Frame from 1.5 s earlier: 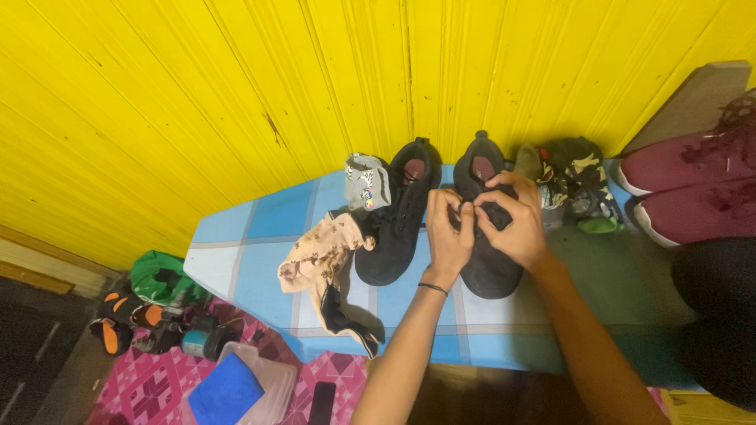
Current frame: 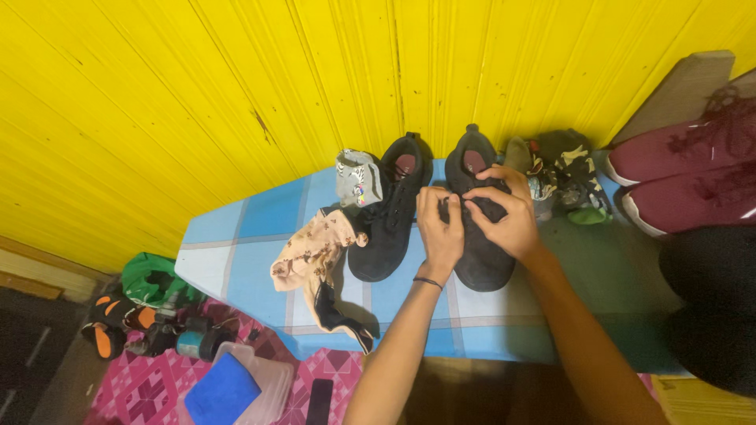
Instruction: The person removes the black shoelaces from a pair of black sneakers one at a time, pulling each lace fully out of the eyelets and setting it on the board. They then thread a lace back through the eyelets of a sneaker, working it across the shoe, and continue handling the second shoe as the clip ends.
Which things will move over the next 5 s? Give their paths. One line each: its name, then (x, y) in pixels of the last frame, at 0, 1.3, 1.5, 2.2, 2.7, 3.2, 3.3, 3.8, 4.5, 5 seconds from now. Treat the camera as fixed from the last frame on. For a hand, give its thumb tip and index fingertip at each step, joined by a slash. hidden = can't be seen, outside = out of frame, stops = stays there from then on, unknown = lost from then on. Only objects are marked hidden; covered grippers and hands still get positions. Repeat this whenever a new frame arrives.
left hand: (456, 196)/(451, 199) (463, 198)/(455, 197) (466, 197)/(457, 191) (468, 198)/(457, 192) (468, 209)/(459, 210) (470, 201)/(460, 197) (467, 198)/(462, 198) (457, 198)/(453, 203) (454, 196)/(450, 200) (466, 200)/(458, 202)

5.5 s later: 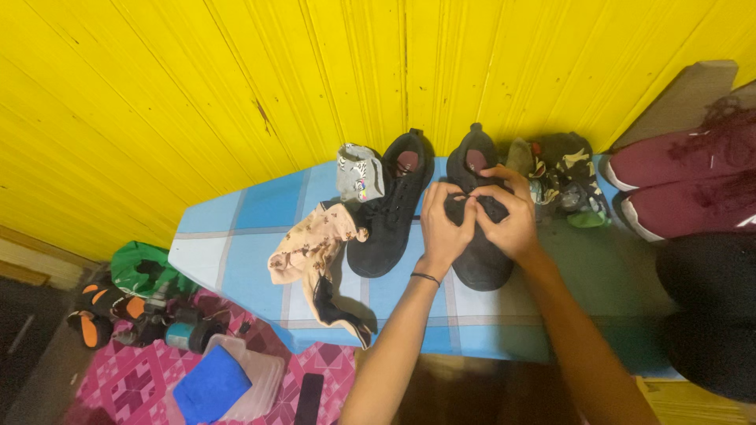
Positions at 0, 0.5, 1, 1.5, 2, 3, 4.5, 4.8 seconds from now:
black shoelace: (464, 196) (460, 196) (457, 192) (456, 190) (457, 187) (450, 190) stops

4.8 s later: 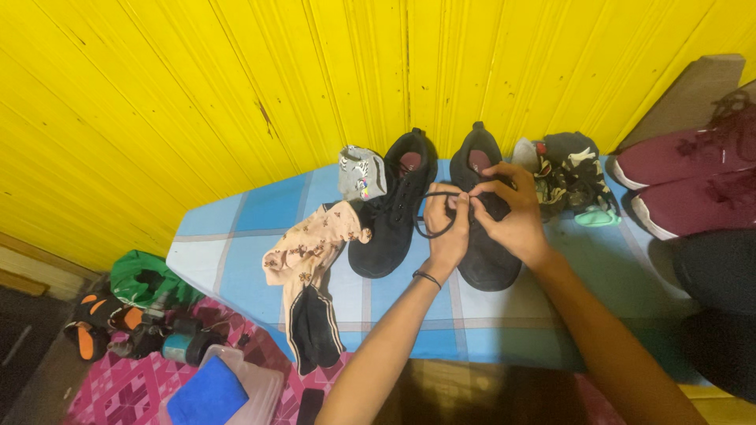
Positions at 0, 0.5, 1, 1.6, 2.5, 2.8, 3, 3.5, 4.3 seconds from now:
black shoelace: (452, 195) (472, 202) (472, 199) (477, 196) (481, 200) (481, 200) (481, 201) (477, 201) (472, 202)
left hand: (463, 195)/(462, 200) (447, 189)/(460, 222) (431, 193)/(440, 168) (408, 176)/(440, 192) (464, 212)/(468, 202) (465, 220)/(463, 218) (460, 219)/(462, 203) (471, 205)/(465, 209) (470, 209)/(465, 206)
right hand: (475, 204)/(479, 192) (508, 194)/(504, 190) (498, 200)/(503, 180) (531, 170)/(537, 161) (499, 198)/(499, 190) (505, 185)/(506, 183) (518, 183)/(520, 178) (486, 204)/(492, 198) (484, 210)/(480, 199)

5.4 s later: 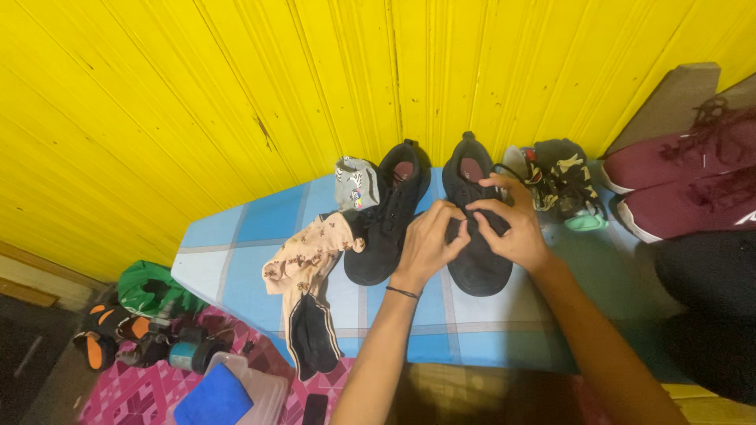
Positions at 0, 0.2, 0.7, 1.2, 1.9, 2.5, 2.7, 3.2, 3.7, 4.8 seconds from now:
left hand: (466, 227)/(458, 218) (460, 211)/(446, 224) (465, 224)/(455, 226) (463, 215)/(453, 224) (452, 210)/(449, 215) (457, 211)/(453, 218) (460, 213)/(456, 221) (462, 220)/(451, 224) stops
right hand: (476, 217)/(473, 206) (475, 219)/(473, 207) (473, 225)/(470, 211) (469, 221)/(470, 208) (469, 224)/(469, 213) (465, 230)/(468, 214) (467, 229)/(469, 215) stops

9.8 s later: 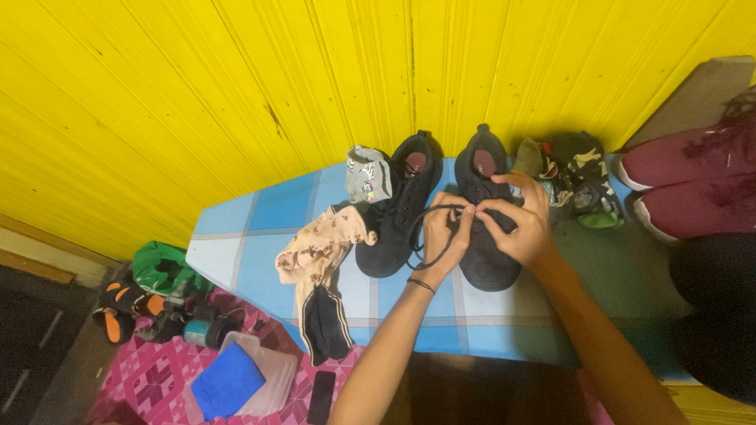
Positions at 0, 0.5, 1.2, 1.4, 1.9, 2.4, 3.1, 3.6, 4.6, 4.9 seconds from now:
black shoelace: (452, 209) (451, 208) (452, 206) (451, 209) (451, 206) (451, 207) (476, 217) (487, 214) (494, 209) (495, 213)
left hand: (471, 207)/(470, 208) (470, 208)/(466, 208) (476, 212)/(468, 209) (473, 208)/(471, 209) (472, 208)/(469, 206) (471, 206)/(469, 207) (456, 201)/(459, 239) (411, 202)/(423, 164) (483, 225)/(489, 205) (486, 231)/(490, 210)
right hand: (480, 218)/(481, 208) (481, 217)/(483, 207) (481, 216)/(483, 205) (481, 216)/(483, 206) (481, 216)/(483, 207) (480, 216)/(482, 206) (511, 203)/(510, 201) (509, 215)/(507, 210) (494, 213)/(506, 213) (502, 215)/(510, 217)

